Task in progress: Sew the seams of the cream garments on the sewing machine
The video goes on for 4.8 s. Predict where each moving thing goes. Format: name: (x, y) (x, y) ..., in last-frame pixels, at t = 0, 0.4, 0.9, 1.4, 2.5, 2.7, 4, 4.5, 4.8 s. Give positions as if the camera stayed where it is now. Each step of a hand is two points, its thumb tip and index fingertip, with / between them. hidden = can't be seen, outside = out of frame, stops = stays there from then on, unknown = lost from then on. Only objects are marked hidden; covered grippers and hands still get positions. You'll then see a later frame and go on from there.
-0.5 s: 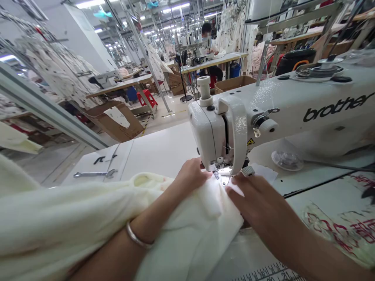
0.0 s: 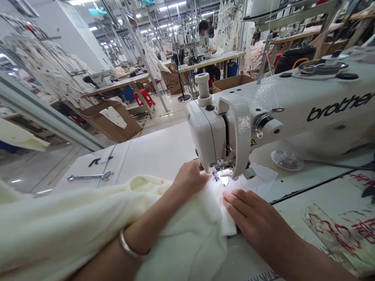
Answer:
cream fleece garment with pink print: (117, 219) (120, 214) (122, 214) (123, 214) (122, 215) (123, 215) (116, 208) (5, 276) outside
left hand: (208, 175)/(211, 172) (207, 175)/(208, 176) (208, 176)/(210, 174) (207, 175)/(207, 175) (207, 176)/(208, 174) (207, 175)/(208, 175) (199, 168)/(205, 168) unknown
right hand: (240, 209)/(222, 206) (228, 196)/(215, 196) (234, 201)/(222, 202) (239, 200)/(228, 207) (242, 201)/(228, 207) (237, 209)/(224, 210) (226, 204)/(213, 194) unknown

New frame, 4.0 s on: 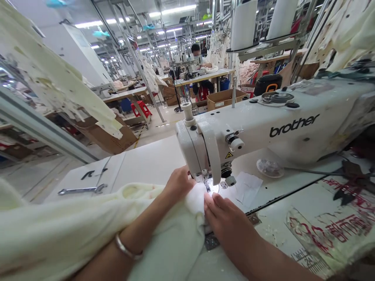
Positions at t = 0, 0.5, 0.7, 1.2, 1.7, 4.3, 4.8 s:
left hand: (192, 177)/(197, 177) outside outside outside outside unknown

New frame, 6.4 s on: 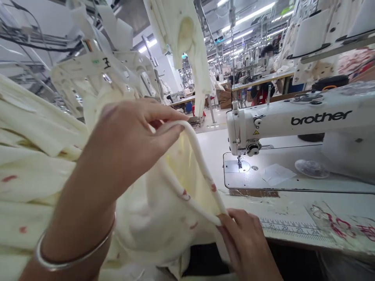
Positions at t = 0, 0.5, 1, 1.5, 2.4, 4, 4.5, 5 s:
cream fleece garment with pink print: (161, 195) (170, 163) (196, 167) (191, 166) (198, 165) hidden hidden (184, 160)
left hand: (176, 123)/(182, 118) (232, 175)/(232, 173) (222, 178)/(217, 180) (237, 182)/(239, 181) (249, 184)/(246, 188) unknown
right hand: (232, 240)/(221, 233) (256, 189)/(255, 192) (263, 202)/(261, 208) (266, 198)/(265, 200) (258, 187)/(254, 186) unknown

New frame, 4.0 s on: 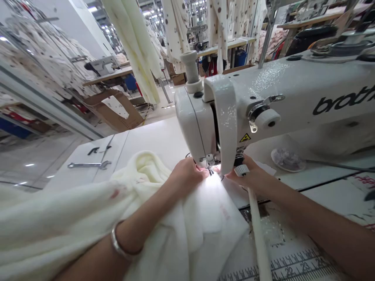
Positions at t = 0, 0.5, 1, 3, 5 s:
cream fleece garment with pink print: hidden hidden (100, 221) (89, 210) hidden

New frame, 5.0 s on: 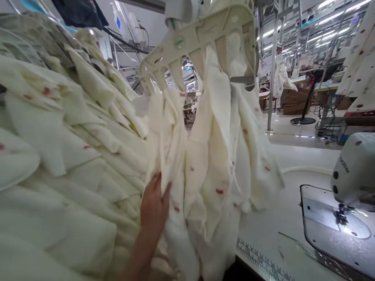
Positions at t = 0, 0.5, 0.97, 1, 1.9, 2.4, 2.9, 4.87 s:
cream fleece garment with pink print: (173, 172) (33, 200) (263, 225) (258, 214) (275, 247) (231, 171) (268, 180) (253, 169)

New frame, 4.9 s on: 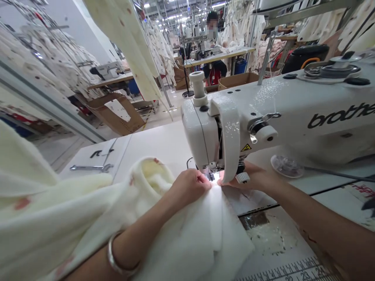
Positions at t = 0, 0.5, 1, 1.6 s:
cream fleece garment with pink print: (120, 211) (117, 211) (110, 215) (104, 219)
left hand: (206, 187)/(201, 189) (203, 184)/(195, 181) (204, 180)/(198, 183) (204, 178)/(199, 183)

